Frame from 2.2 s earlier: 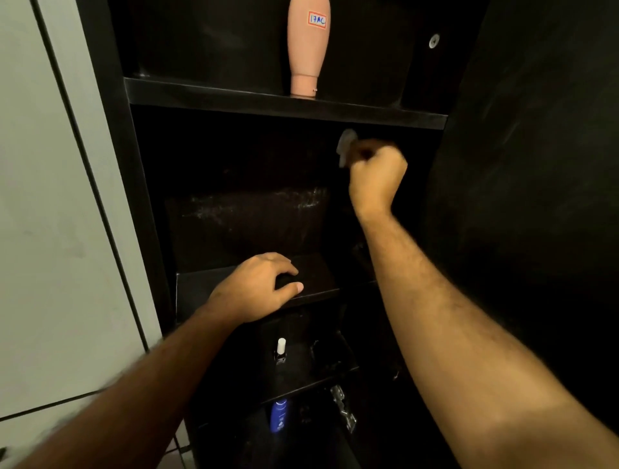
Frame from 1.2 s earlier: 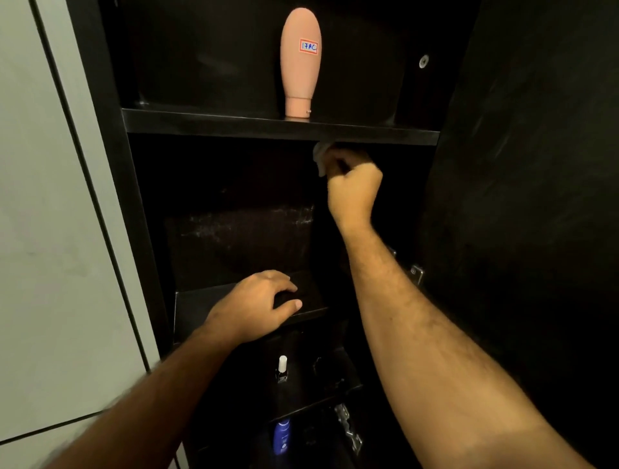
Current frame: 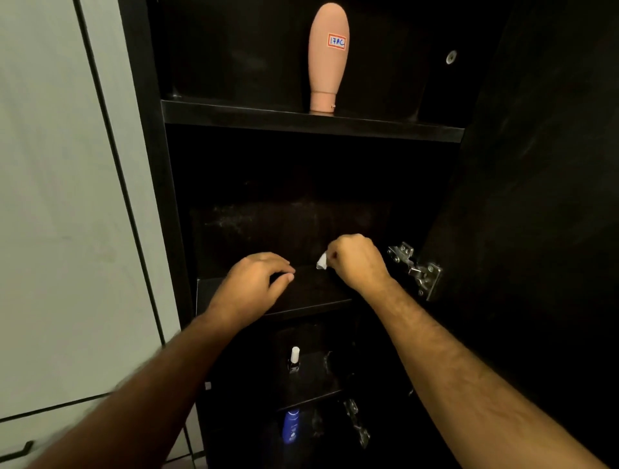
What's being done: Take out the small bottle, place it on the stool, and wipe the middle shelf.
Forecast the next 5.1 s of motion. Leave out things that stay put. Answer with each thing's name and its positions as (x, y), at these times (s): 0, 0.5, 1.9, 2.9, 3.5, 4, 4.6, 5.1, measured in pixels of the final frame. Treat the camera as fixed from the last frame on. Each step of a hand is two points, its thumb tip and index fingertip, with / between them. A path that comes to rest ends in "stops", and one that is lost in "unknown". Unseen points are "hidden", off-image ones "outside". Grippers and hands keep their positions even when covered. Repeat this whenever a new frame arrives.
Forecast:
crumpled white wipe: (323, 260) (325, 222) (301, 230) (296, 153) (327, 153) (252, 159) (271, 158) (274, 212)
left hand: (291, 273)/(294, 266) (291, 284)/(293, 286) (300, 323)/(289, 274) (229, 172)/(186, 78) (215, 205)/(152, 124) (214, 202)/(143, 125) (208, 212)/(152, 143) (186, 241)/(150, 170)
right hand: (335, 256)/(329, 260) (326, 225)/(327, 225) (303, 229)/(304, 231) (302, 161)/(304, 156) (330, 142)/(342, 138) (258, 164)/(256, 153) (279, 162)/(278, 164) (279, 210)/(277, 209)

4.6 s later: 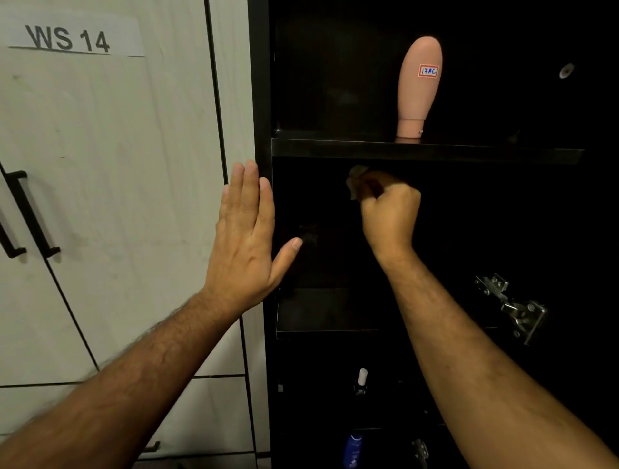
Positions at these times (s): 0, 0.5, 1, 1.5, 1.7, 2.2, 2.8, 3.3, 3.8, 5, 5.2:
crumpled white wipe: (355, 181) (353, 231) (299, 234) (349, 179) (311, 177) (296, 227) (282, 279) (282, 278) hidden (283, 284) (282, 294)
left hand: (297, 230)/(261, 172) (278, 254)/(257, 194) (275, 254)/(260, 196) (272, 252)/(255, 197) (270, 251)/(251, 195) (271, 249)/(252, 199) (270, 248)/(250, 197) (272, 251)/(257, 197) (271, 250)/(260, 199) (263, 247)/(255, 198) (263, 249)/(252, 200)
right hand: (362, 185)/(361, 186) (358, 230)/(356, 229) (299, 242)/(297, 232) (356, 181)/(353, 177) (317, 184)/(318, 188) (295, 184)/(291, 192) (282, 275)/(287, 275) (290, 277)/(279, 277) (291, 189)/(285, 185) (291, 285)/(284, 281) (290, 297)/(283, 294)

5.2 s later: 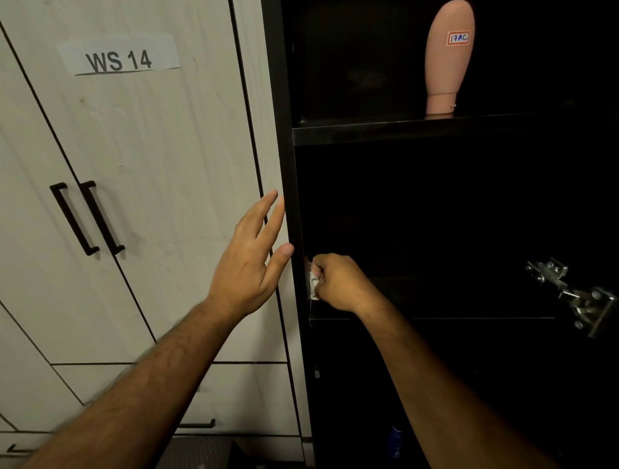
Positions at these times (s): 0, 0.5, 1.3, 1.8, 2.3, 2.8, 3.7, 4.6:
crumpled white wipe: (314, 283) (314, 308) (298, 149) (347, 299) (418, 315) (498, 286) hidden (405, 246)
left hand: (291, 238)/(279, 192) (283, 240)/(274, 201) (252, 252)/(264, 219) (267, 267)/(279, 231) (321, 290)/(307, 245) (389, 320)/(375, 271) (384, 349)/(365, 301) (324, 348)/(313, 304)
right hand: (322, 286)/(315, 283) (311, 316)/(312, 299) (290, 144)/(299, 158) (350, 304)/(347, 294) (426, 318)/(413, 314) (518, 333)/(503, 311) (525, 323)/(508, 289) (410, 239)/(409, 230)

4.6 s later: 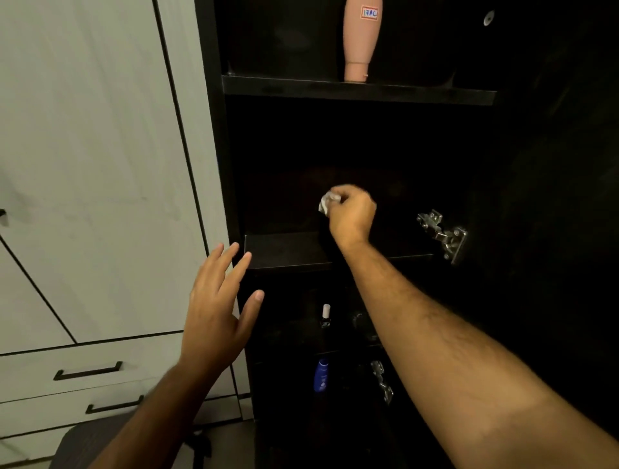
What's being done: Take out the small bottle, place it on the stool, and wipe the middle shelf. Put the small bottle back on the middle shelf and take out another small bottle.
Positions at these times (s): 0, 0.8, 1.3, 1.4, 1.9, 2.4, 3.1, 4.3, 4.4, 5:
crumpled white wipe: (328, 202) (286, 262) (267, 341) (252, 353) (161, 402) (79, 468) outside stops
orange lip balm tube: hidden hidden (131, 452) (131, 452) (131, 452) (131, 452) (131, 452) (127, 457) (125, 456) (132, 439)
left hand: (259, 288)/(247, 252) (253, 293)/(241, 259) (249, 351)/(251, 338) (237, 365)/(239, 353) (145, 409)/(154, 400) outside outside (121, 466)/outside (120, 466)/outside (114, 461)/(111, 456)
right hand: (332, 196)/(331, 189) (291, 265)/(284, 267) (274, 342)/(270, 336) (262, 355)/(258, 348) (172, 407)/(168, 403) outside/(91, 467) outside (126, 457)/(129, 453) (125, 456)/(125, 456) (131, 443)/(132, 439)

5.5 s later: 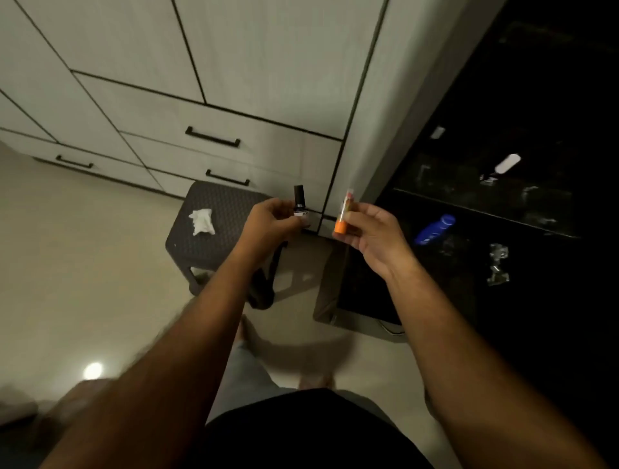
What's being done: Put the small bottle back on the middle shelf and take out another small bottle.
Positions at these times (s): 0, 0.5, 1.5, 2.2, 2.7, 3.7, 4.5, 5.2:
small black-capped bottle with blue-white label: (300, 207) (439, 185) outside outside stops
orange lip balm tube: (344, 212) (509, 205) outside outside outside outside stops
left hand: (308, 222)/(302, 210) (456, 203)/(440, 180) outside outside outside outside (496, 170)/(499, 159) (494, 175)/(494, 169)
right hand: (343, 215)/(343, 207) (509, 211)/(507, 196) outside outside outside outside (534, 190)/(534, 181) (498, 185)/(496, 176)

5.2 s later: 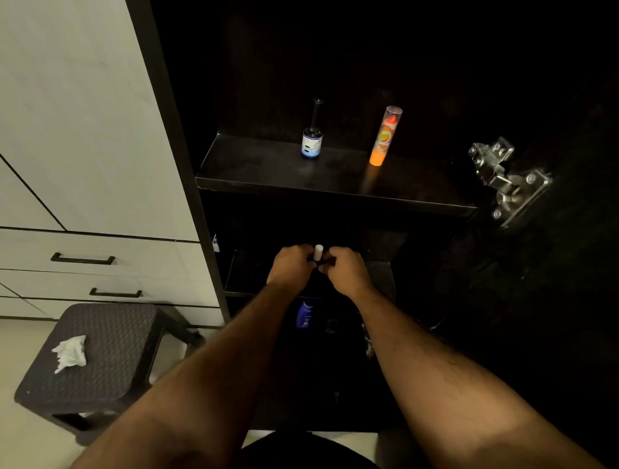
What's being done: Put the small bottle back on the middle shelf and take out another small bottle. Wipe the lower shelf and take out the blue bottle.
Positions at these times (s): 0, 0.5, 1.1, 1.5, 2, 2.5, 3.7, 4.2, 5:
crumpled white wipe: (70, 353) (70, 353) (70, 353) (70, 353) (70, 353) (70, 353) (67, 352) (84, 348) (279, 401)
white-capped nail polish bottle: (317, 257) (298, 272) (190, 332) (105, 337) (53, 343) (100, 345) (116, 332) stops
left hand: (312, 262)/(314, 256) (294, 285)/(295, 277) (183, 340)/(187, 334) (95, 350)/(103, 344) (40, 359)/(46, 353) (89, 354)/(96, 350) (37, 356)/(41, 355) (48, 356)/(53, 354) (215, 353)/(221, 340)
right hand: (322, 269)/(320, 261) (303, 287)/(303, 282) (197, 342)/(195, 338) (112, 348)/(109, 348) (53, 354)/(56, 351) (103, 353)/(106, 352) (71, 350)/(82, 347) (86, 353)/(96, 344) (278, 406)/(280, 388)

